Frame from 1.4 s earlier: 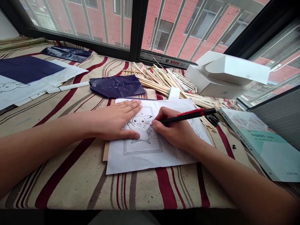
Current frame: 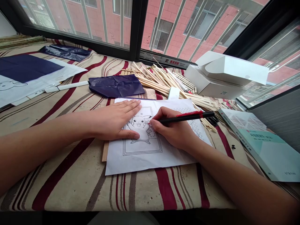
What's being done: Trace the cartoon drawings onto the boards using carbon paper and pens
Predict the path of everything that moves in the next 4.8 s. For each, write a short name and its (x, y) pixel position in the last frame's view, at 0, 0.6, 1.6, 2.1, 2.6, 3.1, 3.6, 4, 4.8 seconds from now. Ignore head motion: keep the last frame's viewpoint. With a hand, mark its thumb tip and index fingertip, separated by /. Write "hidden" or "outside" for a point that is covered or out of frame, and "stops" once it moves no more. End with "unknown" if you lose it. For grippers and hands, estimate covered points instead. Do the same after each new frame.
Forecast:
black and red pen: (182, 118) (188, 117) (184, 122) (185, 123) (186, 125) stops
right hand: (150, 122)/(156, 125) (152, 122)/(159, 125) (149, 131)/(156, 133) (151, 134)/(158, 136) (152, 138)/(158, 139) (151, 136)/(157, 138) (150, 140)/(157, 141) (150, 141)/(157, 141) (151, 141)/(160, 141)

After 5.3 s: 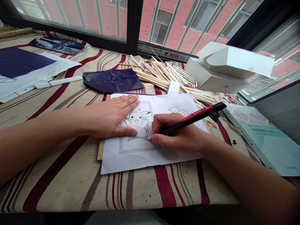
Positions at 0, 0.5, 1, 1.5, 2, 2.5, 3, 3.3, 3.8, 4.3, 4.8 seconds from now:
black and red pen: (187, 122) (186, 122) (185, 122) (183, 122) (185, 117) (170, 114) (163, 110) (166, 114) (165, 115) (166, 117) (165, 120)
left hand: (137, 132)/(137, 103) (137, 132)/(137, 103) (136, 132)/(137, 103) (137, 132)/(138, 103) (137, 132)/(137, 103) (134, 122)/(137, 104) (132, 120)/(137, 104) stops
right hand: (151, 141)/(161, 139) (149, 141)/(159, 139) (148, 141)/(155, 139) (146, 140)/(153, 139) (148, 137)/(156, 134) (129, 133)/(145, 129) (127, 127)/(139, 125) (129, 128)/(139, 127) (129, 128)/(139, 127) (128, 132)/(138, 131) (128, 136)/(138, 135)

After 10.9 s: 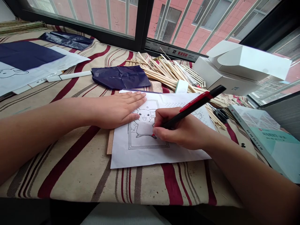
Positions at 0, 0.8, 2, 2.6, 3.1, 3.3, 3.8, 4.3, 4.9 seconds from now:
black and red pen: (188, 110) (189, 112) (181, 112) (176, 110) (175, 111) (175, 112) (174, 113) stops
right hand: (154, 133)/(160, 133) (153, 133)/(159, 133) (139, 122)/(148, 121) (138, 123)/(147, 124) (138, 123)/(147, 125) (138, 124)/(147, 125) (136, 126)/(146, 127) stops

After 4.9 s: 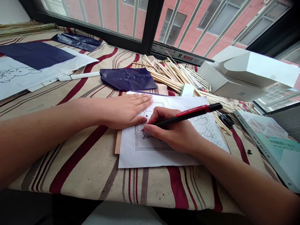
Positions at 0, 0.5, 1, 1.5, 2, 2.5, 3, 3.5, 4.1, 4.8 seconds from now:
black and red pen: (182, 117) (182, 118) (183, 117) (181, 120) (183, 119) (179, 114) (178, 116) (178, 117) (180, 115) (235, 98)
right hand: (144, 129)/(153, 129) (143, 129)/(152, 130) (143, 130)/(153, 129) (142, 131)/(150, 131) (144, 130)/(153, 132) (141, 127)/(150, 127) (141, 127)/(149, 127) (141, 129)/(149, 130) (143, 129)/(152, 130) (172, 102)/(186, 107)

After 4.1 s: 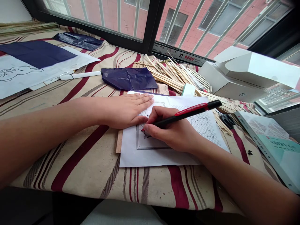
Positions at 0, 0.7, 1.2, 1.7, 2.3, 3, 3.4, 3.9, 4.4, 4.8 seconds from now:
black and red pen: (181, 115) (237, 98) (214, 115) (206, 117) (206, 119) (208, 118) (208, 117) (208, 116) stops
right hand: (144, 129)/(153, 129) (174, 102)/(187, 107) (169, 121)/(179, 123) (165, 127)/(175, 129) (165, 128)/(173, 131) (167, 128)/(176, 131) (167, 129)/(177, 131) (168, 129)/(177, 131) (169, 129)/(178, 130) (170, 128)/(179, 129)

